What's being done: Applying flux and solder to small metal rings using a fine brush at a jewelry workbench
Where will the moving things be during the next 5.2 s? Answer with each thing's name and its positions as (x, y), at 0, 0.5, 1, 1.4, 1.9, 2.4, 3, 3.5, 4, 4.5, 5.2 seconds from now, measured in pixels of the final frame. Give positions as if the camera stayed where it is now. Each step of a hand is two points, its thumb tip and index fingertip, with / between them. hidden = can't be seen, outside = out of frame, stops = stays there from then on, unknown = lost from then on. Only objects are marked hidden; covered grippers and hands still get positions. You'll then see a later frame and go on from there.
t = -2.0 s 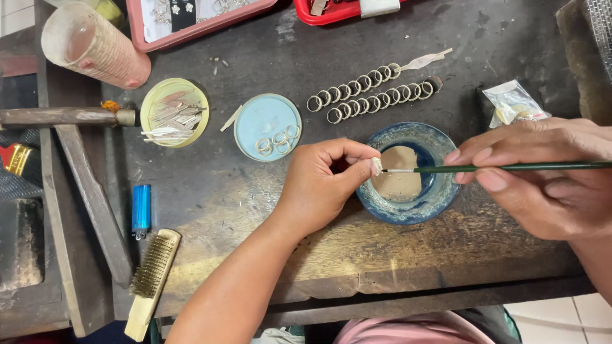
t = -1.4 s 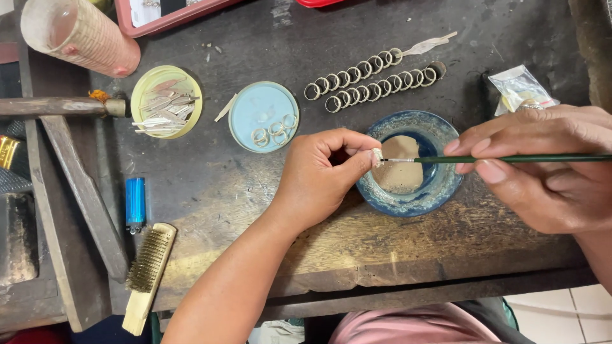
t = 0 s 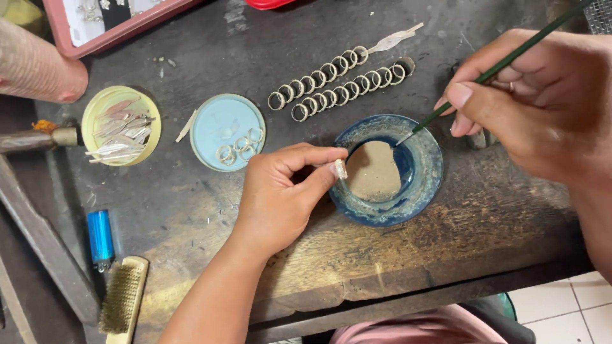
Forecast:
fine green-handled brush: (497, 68) (487, 72) (482, 156) (481, 162) (475, 161) (475, 165) (473, 160) (479, 147) (481, 80) (474, 123) (451, 177)
left hand: (338, 167)/(346, 155) (341, 169)/(346, 178) (344, 168)/(345, 185) (346, 169)/(349, 180) (345, 169)/(348, 180) (344, 169)/(349, 180) (346, 170)/(351, 176) (346, 172)/(351, 174) (350, 175)/(344, 187) (351, 173)/(340, 191) (349, 173)/(340, 191)
right hand: (450, 84)/(449, 91) (442, 85)/(443, 93) (469, 162)/(454, 147) (456, 164)/(447, 152) (457, 167)/(446, 152) (452, 168)/(442, 155) (465, 164)/(451, 149) (476, 148)/(469, 130) (442, 91)/(446, 97) (449, 121)/(443, 129) (425, 180)/(419, 168)

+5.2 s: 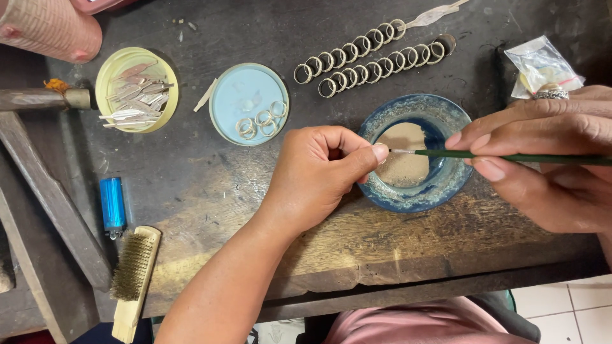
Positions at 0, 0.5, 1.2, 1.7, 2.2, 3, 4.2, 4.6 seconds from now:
fine green-handled brush: (512, 157) (509, 159) (509, 162) (510, 160) (535, 69) (529, 160) (518, 165) (540, 153)
left hand: (384, 150)/(373, 169) (382, 151)/(372, 170) (383, 151)/(370, 173) (384, 151)/(373, 170) (377, 150)/(381, 167) (381, 154)/(387, 174) (382, 154)/(388, 174) (378, 156)/(385, 171)
right hand: (479, 159)/(474, 145) (476, 159)/(473, 145) (472, 160)/(471, 147) (481, 162)/(475, 150) (491, 71)/(491, 77) (515, 159)/(512, 144) (511, 173)/(501, 148) (541, 166)/(527, 143)

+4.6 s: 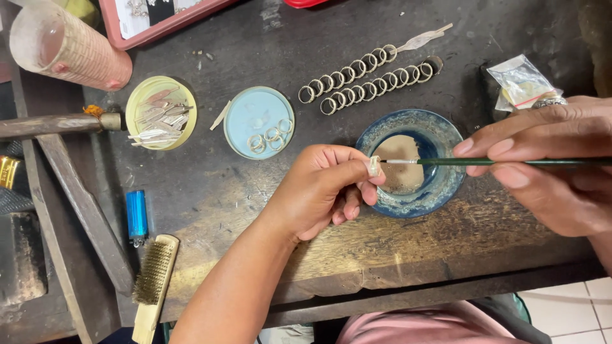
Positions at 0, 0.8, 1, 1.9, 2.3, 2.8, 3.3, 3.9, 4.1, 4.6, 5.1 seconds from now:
small silver ring: (374, 166) (374, 167) (373, 161) (381, 148) (375, 143) (381, 148) (382, 149) (382, 151) (379, 154) (367, 149) (368, 150)
fine green-handled brush: (507, 161) (535, 131) (529, 128) (507, 126) (514, 121) (516, 151) (508, 152) (506, 151) (507, 147) (493, 160) (487, 161)
left hand: (374, 168)/(380, 181) (369, 163)/(373, 164) (367, 156)/(370, 153) (373, 148)/(379, 140) (361, 152)/(375, 145) (377, 157)/(380, 155) (378, 159)/(381, 156) (373, 158)/(379, 153) (384, 165)/(377, 165) (366, 145)/(363, 160) (365, 144)/(365, 159)
right hand: (508, 172)/(495, 153) (512, 134)/(505, 121) (514, 136)/(508, 117) (508, 133)/(495, 115) (514, 116)/(488, 137) (498, 153)/(492, 135) (482, 149)/(482, 136) (504, 161)/(499, 146) (510, 154)/(493, 141) (462, 160)/(461, 145) (449, 160)/(450, 146)

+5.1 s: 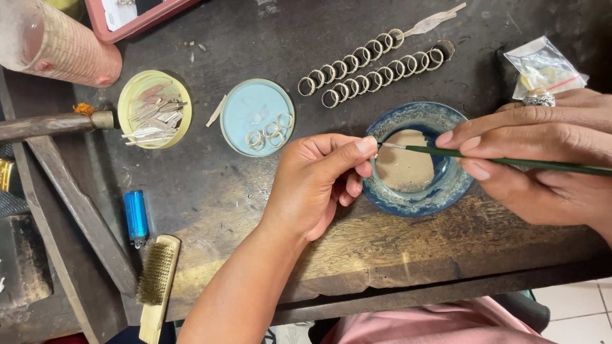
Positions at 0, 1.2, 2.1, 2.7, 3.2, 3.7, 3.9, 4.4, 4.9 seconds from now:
small silver ring: (374, 146) (373, 145) (381, 140) (382, 143) (384, 145) (387, 149) (389, 152) (386, 161) (389, 174)
fine green-handled brush: (507, 161) (520, 130) (523, 126) (533, 117) (509, 109) (523, 111) (517, 117) outside outside
left hand: (371, 141)/(370, 156) (376, 155)/(370, 163) (371, 142)/(378, 136) (372, 146)/(378, 139) (374, 147)/(381, 140) (376, 149)/(385, 145) (378, 154)/(387, 148) (375, 165)/(385, 160) (380, 173)/(388, 172)
right hand: (463, 160)/(465, 144) (482, 141)/(472, 126) (493, 138)/(477, 127) (462, 147)/(469, 139) (449, 139)/(462, 139) (457, 142)/(468, 142) (456, 146)/(469, 144) (600, 175)/(571, 158) unknown

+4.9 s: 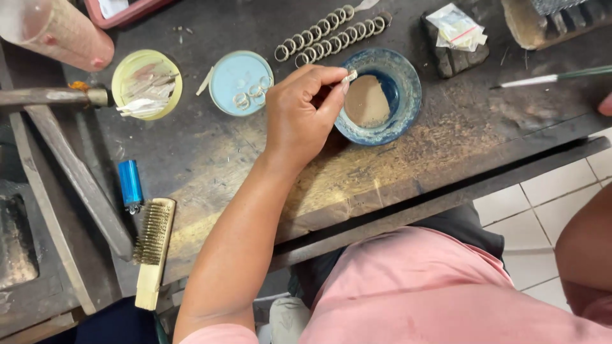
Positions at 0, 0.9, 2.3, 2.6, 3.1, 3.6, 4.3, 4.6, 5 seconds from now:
small silver ring: (350, 76) (355, 72) (358, 99) (355, 99) (355, 99) (356, 101) (360, 104) (366, 114) (376, 141)
fine green-handled brush: (521, 48) (520, 99) (500, 26) (480, 19) (469, 31) (469, 30) (473, 29) (487, 68) (488, 120)
left hand: (344, 78)/(350, 73) (348, 75)/(353, 67) (352, 102)/(355, 92) (350, 102)/(353, 94) (352, 100)/(353, 91) (353, 102)/(354, 93) (355, 106)/(356, 95) (361, 116)/(365, 110) (372, 145)/(372, 140)

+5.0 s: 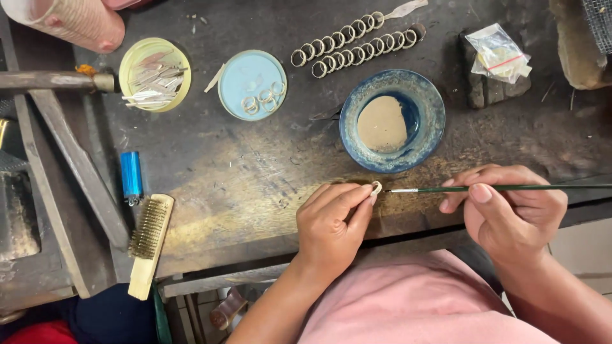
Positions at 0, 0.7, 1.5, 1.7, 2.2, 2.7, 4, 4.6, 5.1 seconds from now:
small silver ring: (376, 188) (375, 185) (375, 184) (376, 185) (377, 173) (377, 160) (370, 156) (386, 174) (386, 174)
fine green-handled brush: (502, 187) (494, 201) (490, 207) (512, 197) (550, 151) (524, 70) (495, 124) (509, 181) (504, 189)
left hand: (372, 191)/(372, 188) (375, 190)/(374, 188) (375, 189)/(375, 188) (374, 188)/(375, 187) (373, 177)/(375, 173) (375, 163)/(373, 159) (369, 161)/(368, 159) (385, 180)/(386, 178) (386, 181)/(386, 179)
right hand: (475, 186)/(469, 184) (462, 196)/(455, 191) (459, 200)/(452, 200) (486, 192)/(481, 187) (537, 146)/(508, 162) (505, 65)/(494, 78) (509, 112)/(500, 116) (486, 183)/(477, 174) (474, 188)/(470, 177)

